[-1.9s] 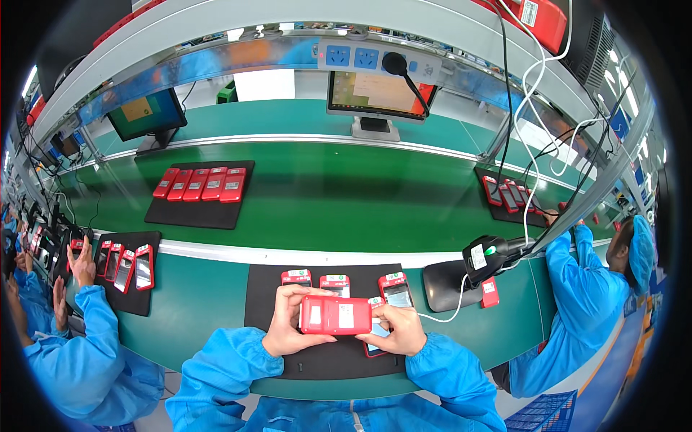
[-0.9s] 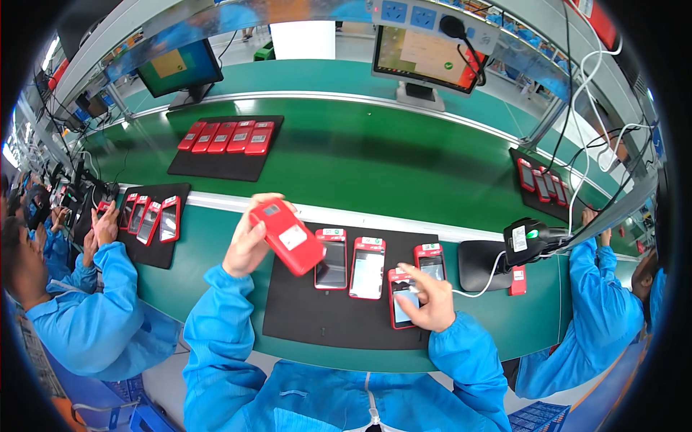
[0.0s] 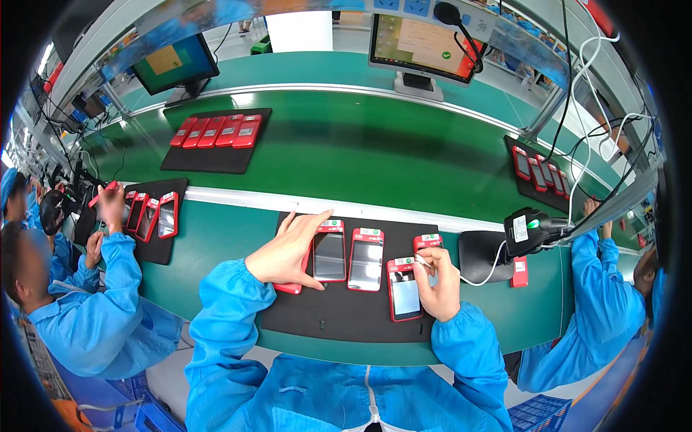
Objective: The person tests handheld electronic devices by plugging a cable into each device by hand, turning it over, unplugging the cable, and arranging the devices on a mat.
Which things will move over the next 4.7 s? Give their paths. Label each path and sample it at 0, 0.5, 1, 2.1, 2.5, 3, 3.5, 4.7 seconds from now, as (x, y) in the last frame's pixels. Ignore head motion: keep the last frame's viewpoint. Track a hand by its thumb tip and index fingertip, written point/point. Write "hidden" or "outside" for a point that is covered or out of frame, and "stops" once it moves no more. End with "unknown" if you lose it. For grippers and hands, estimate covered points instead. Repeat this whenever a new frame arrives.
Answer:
red handheld terminal: (329, 252) (349, 219) (386, 237) (419, 248) (463, 242) (479, 244) (478, 243) (445, 251)
white USB cable: (483, 281) (483, 280) (480, 280) (495, 296) (517, 287) (524, 302) (524, 299) (509, 285)
left hand: (321, 288)/(330, 211) (358, 259)/(324, 183) (393, 274)/(361, 207) (405, 280)/(395, 225) (145, 328)/(176, 329) (175, 300)/(185, 314) (153, 298)/(164, 312) (156, 308)/(185, 324)
right hand: (413, 265)/(421, 251) (410, 269)/(416, 272) (407, 272)/(414, 280) (423, 280)/(433, 267) (455, 266)/(476, 261) (470, 263)/(491, 265) (470, 263)/(492, 264) (445, 274)/(469, 266)

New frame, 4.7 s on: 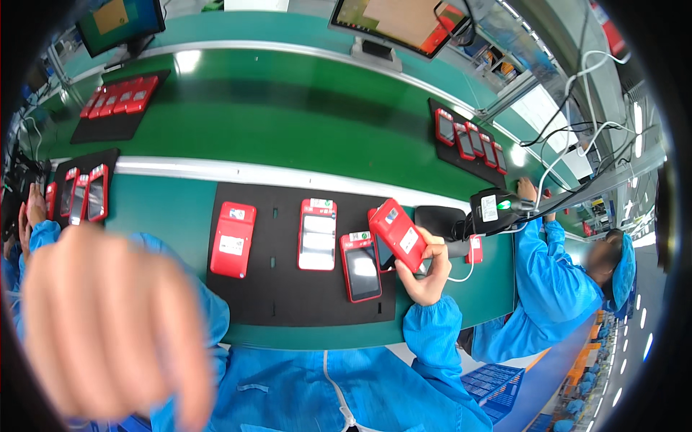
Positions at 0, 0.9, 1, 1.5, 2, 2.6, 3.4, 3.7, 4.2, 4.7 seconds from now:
red handheld terminal: (398, 235) (345, 236) (344, 237) (346, 234) (348, 234) (346, 229) (284, 230) (284, 224) stops
red handheld terminal: (317, 234) (317, 234) (317, 234) (317, 234) (317, 234) (317, 234) (317, 234) (317, 234) (354, 204) (368, 211)
white USB cable: (468, 276) (452, 256) (451, 265) (453, 270) (454, 270) (448, 262) (457, 261) (455, 260) (453, 260) (447, 260)
right hand: (396, 260)/(424, 253) (357, 262)/(383, 235) (355, 262)/(378, 237) (360, 261)/(374, 245) (361, 263)/(374, 245) (364, 266)/(374, 239) (381, 250)/(386, 235) (390, 243)/(400, 234) (375, 251)/(384, 247) (373, 253)/(378, 256)

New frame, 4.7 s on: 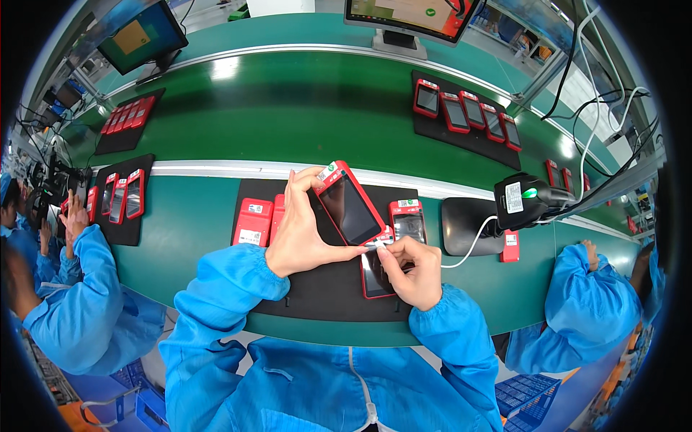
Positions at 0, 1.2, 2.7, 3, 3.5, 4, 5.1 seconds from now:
red handheld terminal: (349, 204) (350, 229) (425, 232) (377, 238) (388, 241) (376, 234) (373, 226)
white USB cable: (465, 258) (465, 277) (501, 287) (482, 274) (486, 273) (479, 267) (477, 267)
left hand: (360, 249)/(323, 180) (372, 262)/(337, 203) (309, 236)/(292, 186) (366, 229)/(347, 170) (377, 263)/(353, 196) (365, 251)/(335, 195) (345, 223)/(332, 182)
right hand: (380, 251)/(386, 254) (381, 238)/(368, 230) (415, 252)/(445, 245) (375, 259)/(401, 241) (381, 264)/(405, 240) (379, 259)/(397, 242) (382, 263)/(395, 240)

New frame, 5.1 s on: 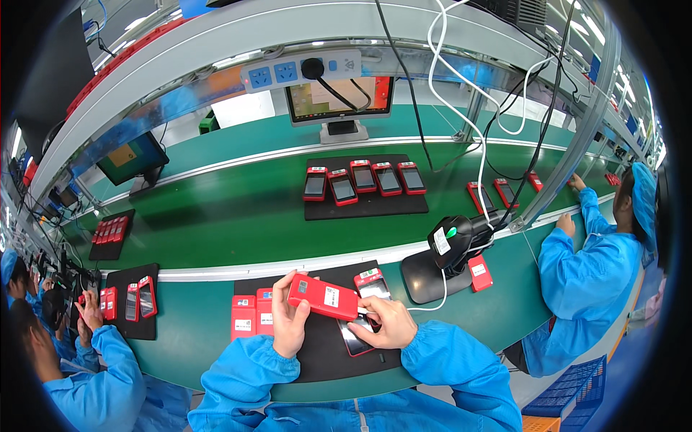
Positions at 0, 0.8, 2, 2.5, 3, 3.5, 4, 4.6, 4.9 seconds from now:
red handheld terminal: (356, 335) (356, 335) (355, 322) (323, 291) (321, 296) (325, 294) (344, 289) (390, 274) (423, 267)
white USB cable: (440, 306) (438, 305) (440, 300) (437, 305) (433, 309) (433, 308) (441, 305) (475, 310) (494, 307)
left hand: (307, 300)/(293, 271) (293, 292)/(286, 267) (352, 355)/(342, 289) (342, 320)/(293, 271) (341, 325)/(292, 282) (342, 323)/(302, 284) (365, 315)/(320, 281) (372, 319)/(347, 275) (354, 311)/(348, 280)
right hand: (352, 327)/(358, 305) (350, 331)/(353, 300) (367, 295)/(366, 282) (360, 308)/(358, 299) (358, 322)/(354, 313) (357, 322)/(355, 320) (368, 305)/(362, 306) (393, 295)/(414, 278) (418, 287)/(445, 278)

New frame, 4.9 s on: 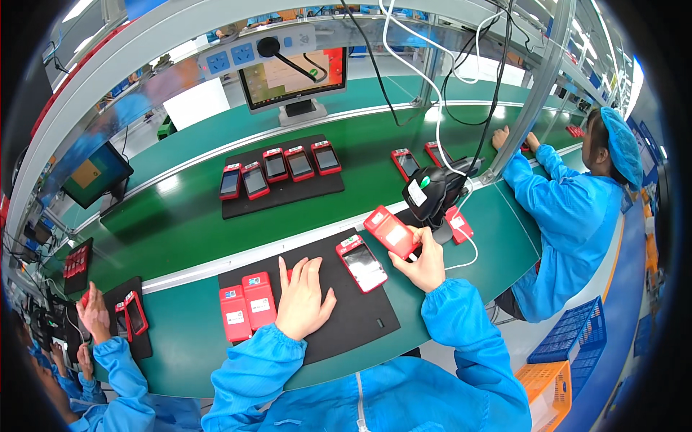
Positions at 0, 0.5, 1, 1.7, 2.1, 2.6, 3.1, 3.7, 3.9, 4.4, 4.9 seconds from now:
red handheld terminal: (391, 232) (391, 229) (332, 265) (323, 276) (317, 269) (316, 269) (316, 267) (314, 265) (313, 263) (311, 255) (316, 240)
white USB cable: (474, 260) (473, 261) (441, 260) (434, 259) (432, 259) (435, 262) (435, 262) (434, 261) (433, 260) (425, 257) (438, 246)
left hand: (330, 291)/(317, 260) (316, 288)/(315, 258) (296, 271)/(285, 245) (340, 301)/(305, 263) (333, 294)/(295, 263) (327, 291)/(295, 260) (327, 290)/(294, 260) (320, 284)/(291, 256) (316, 279)/(290, 252) (296, 267)/(281, 244) (262, 246)/(265, 231)
right hand: (391, 254)/(417, 241) (392, 249)/(415, 239) (354, 286)/(369, 264) (352, 297)/(364, 271) (349, 292)/(355, 268) (351, 295)/(354, 273) (350, 294)/(355, 273) (349, 296)/(352, 273) (349, 294)/(350, 271) (348, 296)/(346, 270) (363, 262)/(361, 240)

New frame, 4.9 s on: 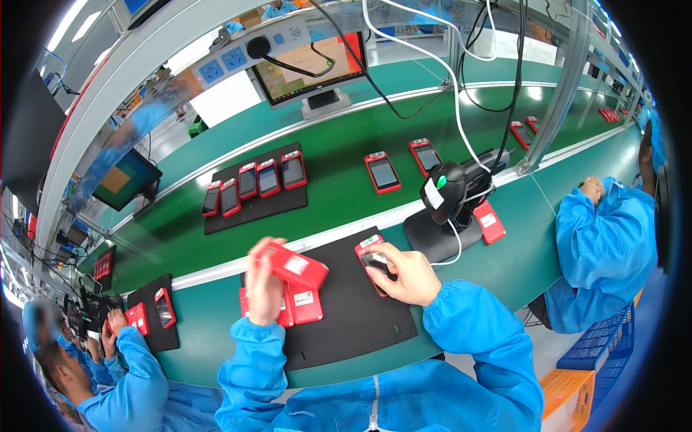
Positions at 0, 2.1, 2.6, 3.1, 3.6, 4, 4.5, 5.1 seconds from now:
red handheld terminal: (292, 266) (363, 283) stops
red handheld terminal: (374, 259) (353, 237) (375, 243) (429, 218) (432, 216) (436, 211) stops
white USB cable: (456, 258) (461, 257) (469, 261) (513, 250) (511, 246) (511, 240) (512, 240) (509, 235)
black foam mat: (330, 299) (330, 299) (330, 299) (330, 299) (330, 299) (330, 299) (330, 299) (319, 282)
left hand: (264, 256)/(269, 238) (375, 266)/(323, 217) (394, 280)/(347, 225) (423, 315)/(419, 283) (428, 320)/(434, 296) (432, 316)/(438, 291) (431, 308)/(434, 285) (423, 289)/(405, 281)
right hand: (371, 272)/(370, 248) (388, 260)/(388, 264) (398, 248)/(384, 248) (434, 242)/(453, 229) (436, 238)/(455, 225) (438, 233)/(458, 223) (442, 234)/(462, 225) (443, 228)/(463, 221)

